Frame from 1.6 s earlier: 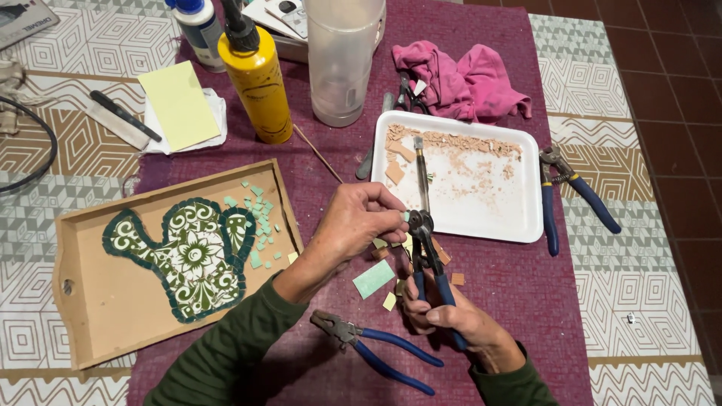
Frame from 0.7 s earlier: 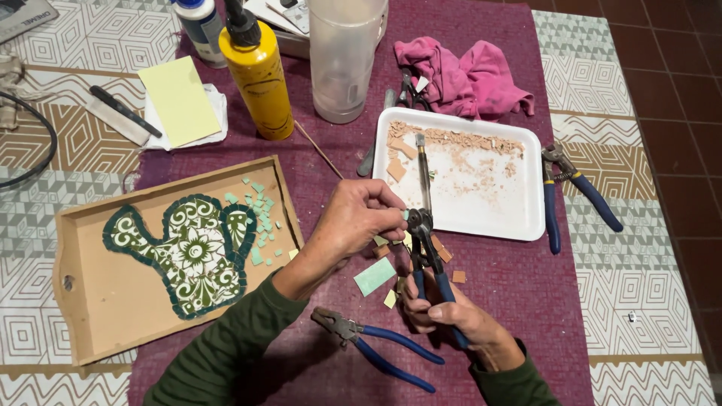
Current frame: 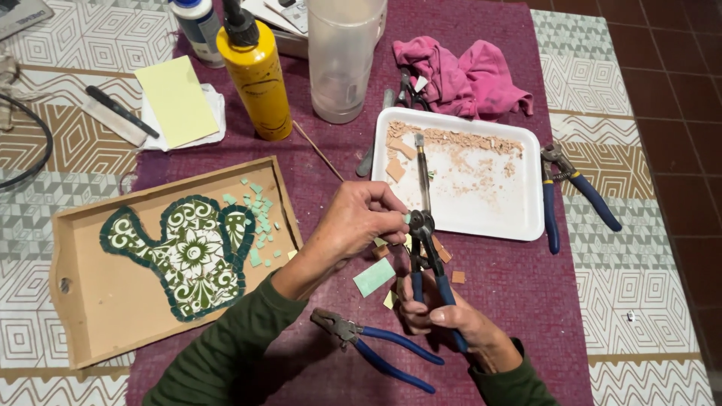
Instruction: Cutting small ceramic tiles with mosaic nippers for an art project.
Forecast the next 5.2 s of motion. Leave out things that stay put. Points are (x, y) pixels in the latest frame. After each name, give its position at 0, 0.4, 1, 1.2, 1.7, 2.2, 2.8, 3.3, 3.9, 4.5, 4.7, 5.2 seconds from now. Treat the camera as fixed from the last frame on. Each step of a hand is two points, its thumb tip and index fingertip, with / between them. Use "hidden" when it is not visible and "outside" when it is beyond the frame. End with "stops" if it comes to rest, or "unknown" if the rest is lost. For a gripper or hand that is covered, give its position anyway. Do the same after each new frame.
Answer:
black wheeled mosaic nippers with blue handles: (426, 259) (430, 253) (439, 245) (439, 246) (432, 256) (429, 260) (427, 261) (427, 261) (429, 260) (428, 259) (428, 260) (431, 254)
left hand: (405, 224)/(404, 218) (408, 229)/(409, 224) (414, 237)/(426, 214) (415, 230)/(425, 218) (408, 220)/(412, 214) (404, 226)/(409, 219) (402, 228)/(405, 223) (403, 229)/(407, 225) (403, 228)/(406, 225) (403, 227)/(406, 223) (405, 227)/(407, 223) (411, 223)/(411, 216)
right hand: (434, 317)/(406, 290) (426, 304)/(419, 296) (446, 294)/(423, 282) (444, 296)/(422, 282) (441, 312)/(410, 287) (442, 318)/(409, 294) (437, 317)/(415, 299) (437, 325)/(415, 299) (436, 322)/(418, 300) (438, 322)/(416, 299) (438, 323)/(416, 300) (438, 310)/(419, 295)

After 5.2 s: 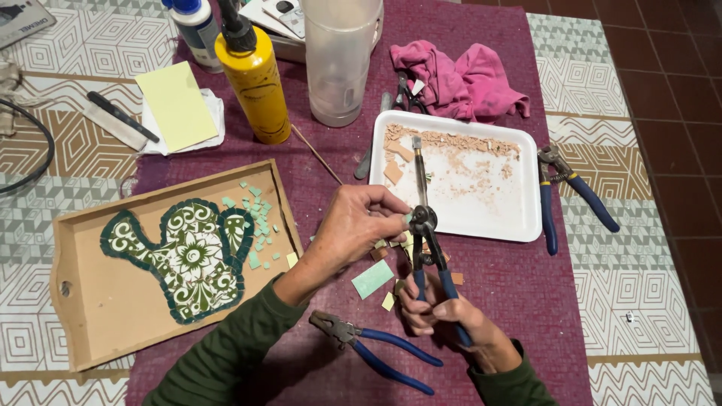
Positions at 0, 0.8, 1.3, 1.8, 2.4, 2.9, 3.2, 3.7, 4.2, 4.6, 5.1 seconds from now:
black wheeled mosaic nippers with blue handles: (429, 255) (433, 252) (432, 253) (430, 256) (428, 259) (427, 259) (426, 260) (432, 253) (419, 262) (423, 255) (469, 244)
left hand: (408, 225)/(408, 218) (407, 207)/(414, 209) (406, 216)/(407, 207) (406, 218)/(404, 215) (398, 220)/(399, 217) (397, 220)/(396, 218) (396, 219)/(395, 220) (385, 198)/(385, 199) (229, 264)/(232, 256) (248, 267)/(251, 267) (323, 265)/(333, 265)
right hand: (436, 311)/(418, 296) (439, 305)/(413, 287) (438, 309)/(411, 287) (438, 315)/(411, 287) (441, 317)/(407, 286) (440, 318)/(410, 292) (437, 319)/(408, 294) (443, 311)/(422, 293) (439, 324)/(408, 296) (444, 320)/(418, 292) (462, 302)/(443, 270)

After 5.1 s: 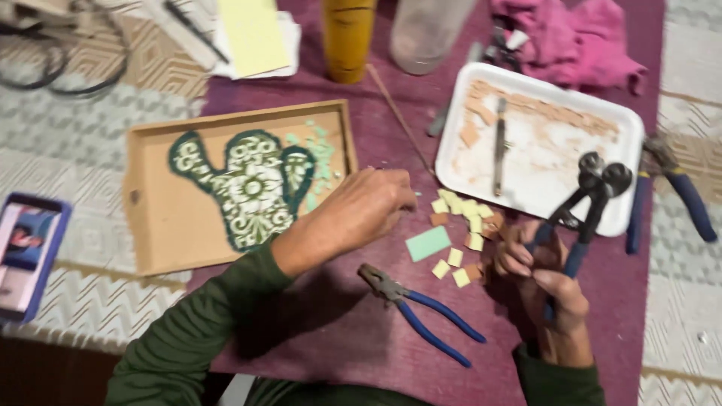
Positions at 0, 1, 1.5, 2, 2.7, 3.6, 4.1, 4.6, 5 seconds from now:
black wheeled mosaic nippers with blue handles: (579, 217) (570, 203) (580, 245) (566, 273) (576, 271) stops
flat-jawed pliers with blue handles: (408, 301) (408, 301) (408, 301) (408, 301) (408, 301) (431, 309) (465, 258) (467, 253) (472, 257)
rectangular mint green tile: (428, 242) (431, 238) (457, 186) (451, 134) (422, 106) (460, 150) (469, 173) (479, 183) (492, 188)
left hand: (391, 208)/(401, 209) (411, 252)/(415, 227) (438, 190)/(441, 177) (423, 131)/(436, 123) (394, 96)/(409, 88) (435, 142)/(452, 139) (439, 164)/(460, 160) (446, 174)/(466, 169) (455, 184)/(476, 179)
right hand: (541, 276)/(524, 238) (518, 242)/(548, 204) (529, 266)/(600, 242) (540, 318)/(586, 266) (459, 303)/(465, 276) (453, 338)/(434, 337) (446, 304)/(435, 273) (449, 301)/(439, 271) (451, 286)/(470, 287)

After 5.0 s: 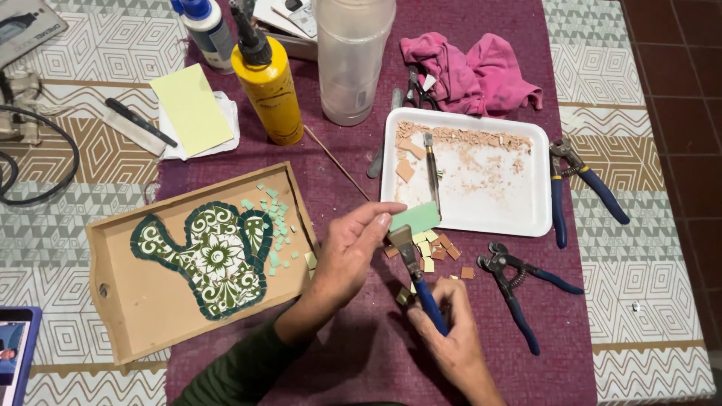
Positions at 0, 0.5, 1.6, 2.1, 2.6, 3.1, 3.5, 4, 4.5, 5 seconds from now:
left hand: (386, 221)/(404, 213) (392, 232)/(410, 221) (392, 227)/(401, 215) (393, 229)/(406, 220) (394, 230)/(406, 222) (396, 231)/(407, 221) (397, 231)/(408, 221) (397, 234)/(407, 223) (400, 237)/(409, 226) (394, 219)/(398, 203)
right hand: (412, 312)/(429, 309) (415, 311)/(426, 323) (432, 339)/(431, 277) (435, 339)/(422, 285) (434, 340)/(422, 285) (415, 316)/(414, 285) (413, 315)/(412, 288) (417, 308)/(419, 310) (414, 310)/(419, 317) (428, 328)/(421, 270)

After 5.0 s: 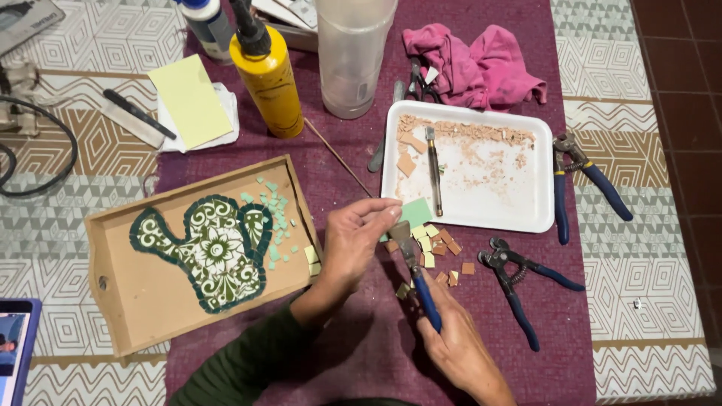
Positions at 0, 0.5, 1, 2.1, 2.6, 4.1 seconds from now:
flat-jawed pliers with blue handles: (416, 276) (418, 281) (419, 281) (426, 278) (431, 276) (426, 286)
rectangular mint green tile: (414, 214) (404, 216) (407, 224) (416, 224) (421, 227) (394, 218)
narrow mint green tile strip: (382, 238) (375, 238) (352, 286) (350, 312) stops
left hand: (395, 216)/(398, 200) (386, 216)/(389, 201) (390, 221)/(395, 210) (396, 228)/(402, 214) (401, 235)/(405, 218) (381, 214)/(382, 204)
right hand: (427, 325)/(420, 268) (434, 332)/(433, 281) (436, 333)/(433, 276) (419, 303)/(419, 296) (429, 302)/(432, 300) (450, 336)/(441, 282)

